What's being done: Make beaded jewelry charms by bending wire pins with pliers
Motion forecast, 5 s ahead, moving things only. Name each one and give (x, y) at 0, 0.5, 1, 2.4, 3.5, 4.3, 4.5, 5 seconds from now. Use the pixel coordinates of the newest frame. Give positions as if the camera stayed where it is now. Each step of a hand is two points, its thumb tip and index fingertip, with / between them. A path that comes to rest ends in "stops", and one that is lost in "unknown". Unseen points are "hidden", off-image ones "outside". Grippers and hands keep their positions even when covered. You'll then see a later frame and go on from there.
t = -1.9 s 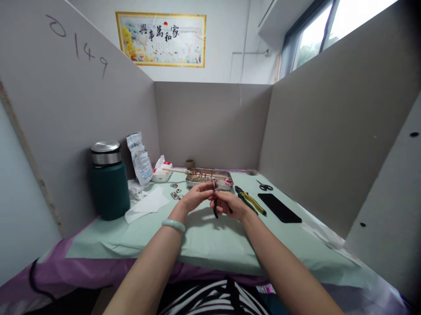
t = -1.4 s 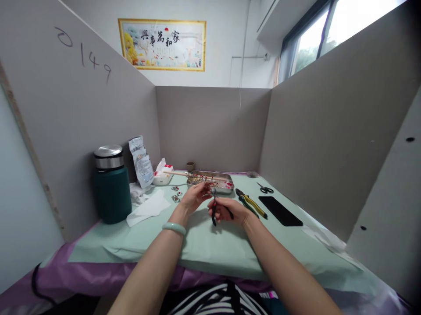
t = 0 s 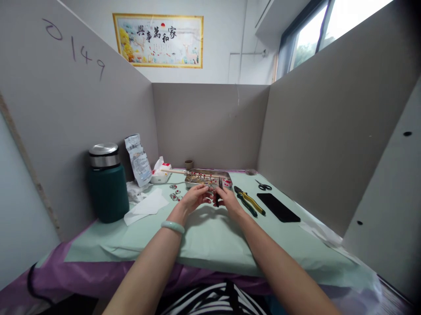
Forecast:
small black-handled pliers: (218, 193) (213, 203) (213, 204) (214, 205) (218, 194) (213, 195) stops
left hand: (211, 188)/(212, 190) (206, 183)/(205, 186) (206, 185)/(205, 188) (207, 184)/(206, 191) (205, 183)/(204, 190) (206, 183)/(202, 190) (206, 184)/(203, 191) (207, 188)/(206, 195)
right hand: (215, 187)/(214, 193) (212, 193)/(210, 203) (211, 193)/(209, 204) (210, 194)/(208, 205) (215, 192)/(216, 200) (211, 196)/(213, 200) stops

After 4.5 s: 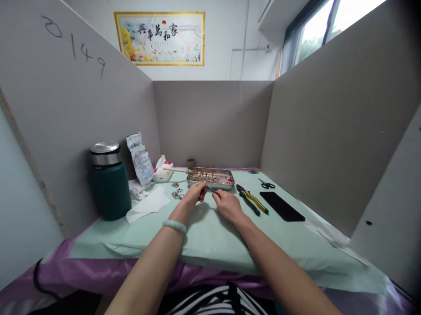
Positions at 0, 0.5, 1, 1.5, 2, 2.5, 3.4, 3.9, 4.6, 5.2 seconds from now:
small black-handled pliers: (215, 193) (215, 193) (214, 193) (216, 193) (217, 193) (215, 193) (217, 206) (227, 209) stops
yellow and green cutting pliers: (251, 199) (251, 199) (251, 199) (251, 199) (251, 199) (251, 199) (251, 199) (247, 196) (218, 200) (213, 201)
right hand: (214, 194)/(215, 199) (214, 195)/(216, 199) (214, 193)/(214, 199) (216, 193)/(217, 197) (216, 194)/(218, 197) (214, 192)/(213, 201) (212, 205)/(217, 205) (246, 199)/(249, 196) (214, 202)/(213, 201) (209, 205)/(209, 204)

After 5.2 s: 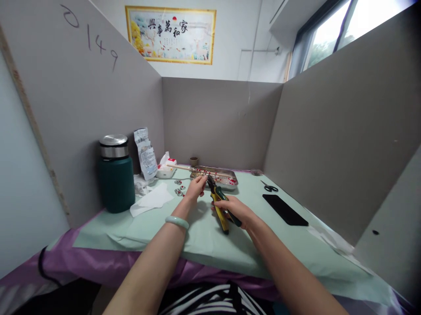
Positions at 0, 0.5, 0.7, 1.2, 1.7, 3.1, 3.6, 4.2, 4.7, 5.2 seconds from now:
right hand: (214, 204)/(213, 203) (213, 205)/(213, 204) (212, 205)/(214, 205) (210, 208)/(212, 206) (209, 211)/(213, 213) (214, 211)/(215, 204) (214, 211)/(214, 204) (213, 212)/(213, 206) (214, 211)/(215, 204) (215, 210)/(216, 203)

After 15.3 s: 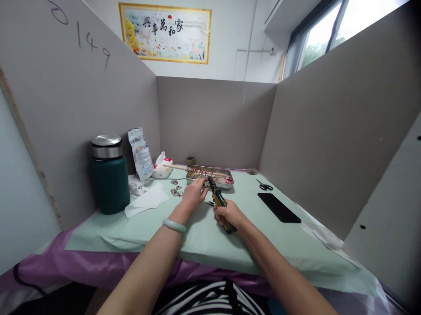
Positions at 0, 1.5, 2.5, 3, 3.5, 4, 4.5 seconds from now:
left hand: (207, 188)/(208, 181) (206, 183)/(206, 186) (206, 187)/(207, 183) (206, 182)/(206, 189) (201, 176)/(208, 188) (202, 178)/(204, 188) (207, 182)/(202, 185)

